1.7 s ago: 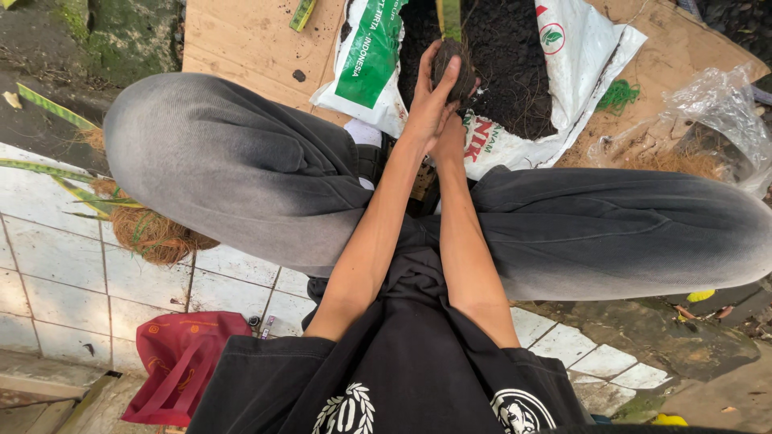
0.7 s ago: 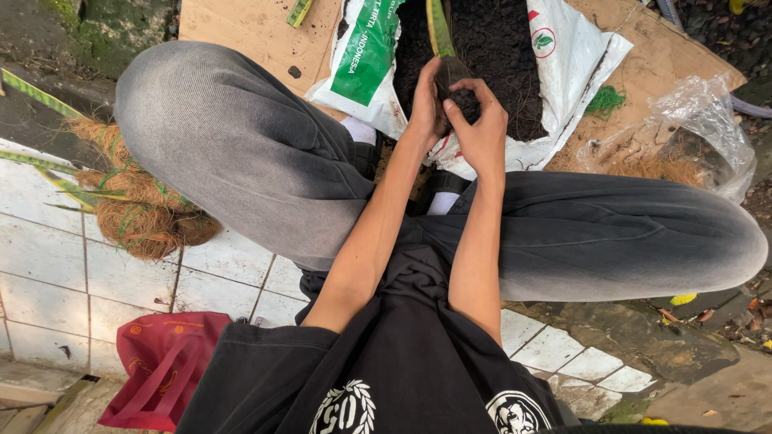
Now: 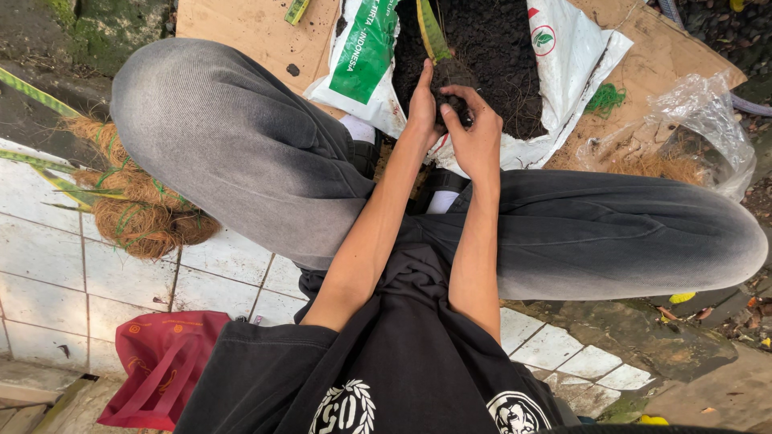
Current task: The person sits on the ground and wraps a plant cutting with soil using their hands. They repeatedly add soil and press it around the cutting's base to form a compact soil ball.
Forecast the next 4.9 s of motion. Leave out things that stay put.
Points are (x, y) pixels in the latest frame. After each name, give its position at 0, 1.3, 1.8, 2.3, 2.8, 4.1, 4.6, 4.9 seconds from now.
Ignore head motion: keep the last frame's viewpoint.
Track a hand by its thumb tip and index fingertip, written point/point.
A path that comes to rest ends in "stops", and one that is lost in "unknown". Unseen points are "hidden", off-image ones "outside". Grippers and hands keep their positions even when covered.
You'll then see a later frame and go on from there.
snake plant cutting with soil ball: (452, 74) (437, 74) (438, 76) (447, 80) (452, 77) (472, 90) (464, 94) (464, 96)
left hand: (427, 61)/(454, 56) (408, 52)/(443, 54) (414, 56)/(439, 55) (427, 55)/(447, 69) (430, 59)/(450, 77) (462, 63)/(463, 65) (474, 95)/(469, 88) (479, 94)/(473, 79)
right hand: (446, 108)/(446, 92) (435, 122)/(444, 112) (469, 102)/(473, 99) (469, 92)/(471, 71) (449, 86)/(463, 58) (515, 83)/(477, 69) (498, 90)/(478, 87) (500, 82)/(465, 80)

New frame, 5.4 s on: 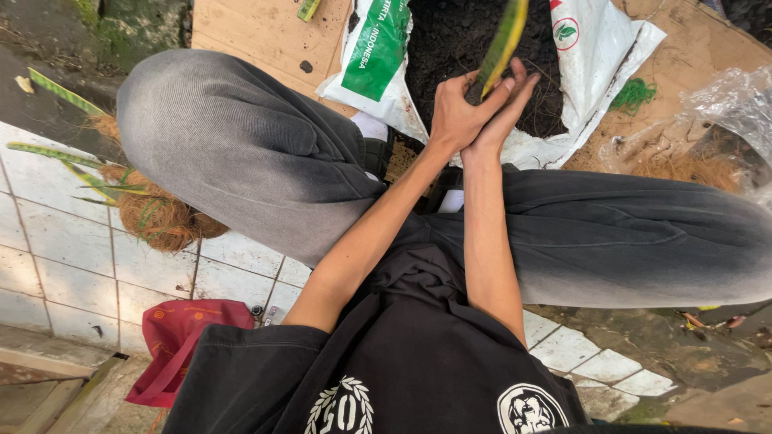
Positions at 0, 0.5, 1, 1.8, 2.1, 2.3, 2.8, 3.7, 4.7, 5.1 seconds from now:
snake plant cutting with soil ball: (482, 87) (468, 89) (454, 87) (474, 94) (444, 70) (445, 72) (448, 66) (452, 63) (461, 64) (461, 69)
left hand: (507, 88)/(495, 91) (489, 74)/(482, 72) (479, 79)/(475, 87) (487, 92)/(475, 83) (462, 53)/(459, 68) (440, 48)/(442, 44) (441, 47)/(444, 31) (431, 51)/(446, 33) (443, 59)/(458, 48) (442, 60)/(460, 49)
right hand: (536, 82)/(511, 59) (544, 82)/(514, 47) (530, 86)/(526, 45) (484, 96)/(459, 82) (490, 88)/(478, 67) (498, 62)/(529, 50) (428, 110)/(469, 65) (422, 109)/(434, 87) (441, 127)/(443, 101) (446, 131)/(452, 112)

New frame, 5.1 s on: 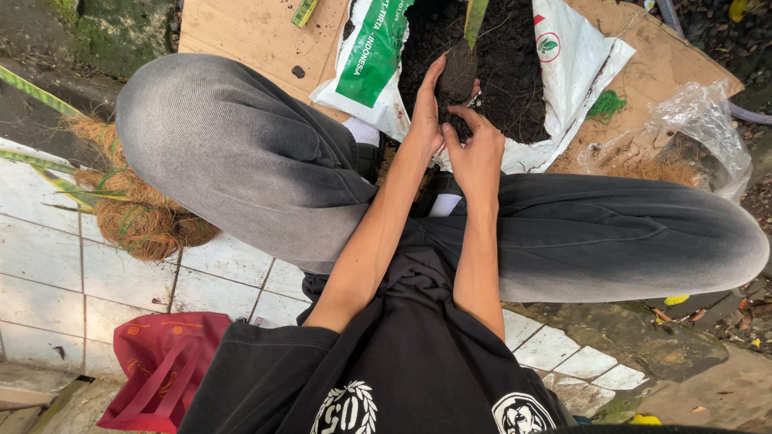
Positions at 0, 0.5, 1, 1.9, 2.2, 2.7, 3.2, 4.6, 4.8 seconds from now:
snake plant cutting with soil ball: (458, 70) (459, 74) (453, 76) (472, 90) (473, 87) (493, 76) (492, 90) (471, 76) (473, 69)
left hand: (441, 60)/(457, 51) (440, 61)/(462, 58) (434, 63)/(461, 64) (460, 67)/(459, 65) (450, 60)/(449, 45) (500, 66)/(496, 34) (495, 54)/(493, 28) (472, 49)/(475, 48) (481, 55)/(472, 44)
right hand: (447, 127)/(453, 109) (444, 124)/(449, 113) (453, 122)/(455, 110) (499, 64)/(478, 75) (500, 64)/(476, 76) (521, 65)/(498, 54) (532, 71)/(506, 50) (553, 71)/(533, 47) (532, 71)/(493, 48)

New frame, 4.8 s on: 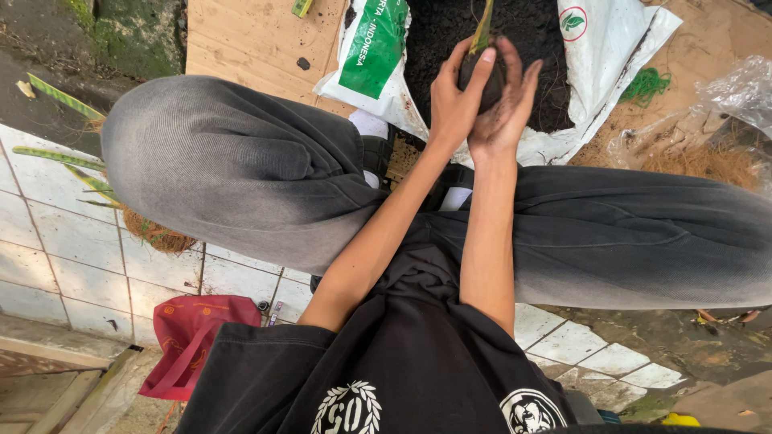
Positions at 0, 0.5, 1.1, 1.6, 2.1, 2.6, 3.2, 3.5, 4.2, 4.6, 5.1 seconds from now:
snake plant cutting with soil ball: (481, 72) (502, 103) (472, 66) (430, 60) (441, 60) (443, 61) (453, 57) (471, 60) (481, 73) stops
left hand: (488, 58)/(481, 44) (520, 100)/(509, 89) (501, 74)/(474, 47) (455, 61)/(419, 39) (446, 59)/(423, 37) (443, 59)/(426, 37) (437, 46)/(449, 33) (456, 53)/(454, 33) (461, 56)/(483, 48) (465, 56)/(483, 42) (451, 57)/(481, 46)
right hand: (544, 74)/(503, 48) (527, 80)/(502, 71) (522, 75)/(497, 42) (459, 80)/(514, 54) (418, 122)/(437, 91) (419, 115)/(432, 104) (470, 96)/(482, 79) (494, 98)/(506, 82) (462, 114)/(467, 91) stops

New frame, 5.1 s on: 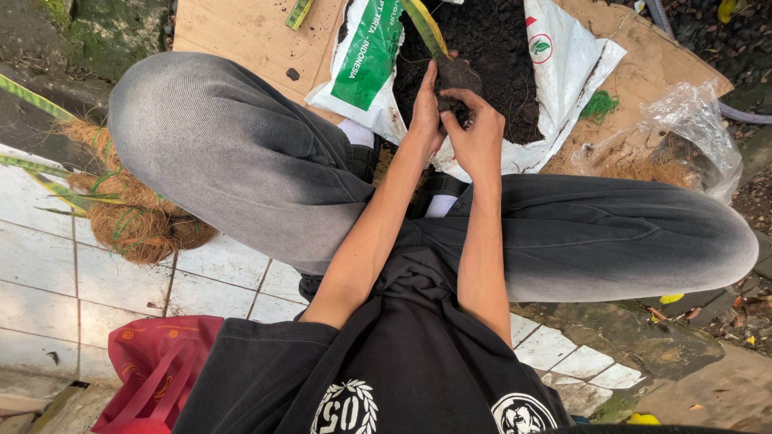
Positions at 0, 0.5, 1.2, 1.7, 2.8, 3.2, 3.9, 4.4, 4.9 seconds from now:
left hand: (431, 64)/(458, 56) (425, 60)/(455, 51) (422, 57)/(454, 56) (423, 60)/(455, 57) (422, 61)/(457, 71) (434, 56)/(462, 69) (430, 65)/(451, 56) (427, 63)/(441, 60) (420, 64)/(446, 57)
right hand: (446, 112)/(447, 92) (447, 115)/(449, 102) (445, 123)/(449, 109) (453, 116)/(454, 104) (471, 96)/(474, 93) (472, 96)/(475, 89) (452, 118)/(452, 99) (450, 114)/(452, 109) (480, 111)/(483, 89)

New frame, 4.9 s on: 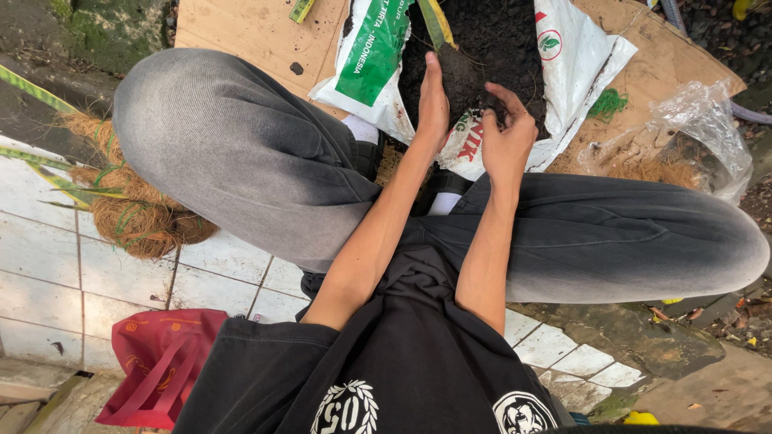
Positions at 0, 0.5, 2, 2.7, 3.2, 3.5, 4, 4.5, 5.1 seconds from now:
snake plant cutting with soil ball: (460, 72) (466, 77) (493, 87) (489, 113) (473, 87) (485, 110) (485, 115) (437, 70) (447, 72)
left hand: (428, 58)/(455, 51) (446, 65)/(460, 58) (509, 90)/(498, 65) (505, 121)/(497, 102) (474, 60)/(474, 57) (512, 114)/(499, 100) (513, 111)/(496, 104) (463, 66)/(451, 51) (457, 59)/(444, 41)
right hand: (489, 108)/(493, 86) (486, 101)/(498, 78) (534, 86)/(494, 66) (522, 96)/(495, 79) (541, 95)/(518, 58) (527, 100)/(486, 82) (512, 101)/(484, 85) (491, 80)/(492, 58) (408, 125)/(433, 95)

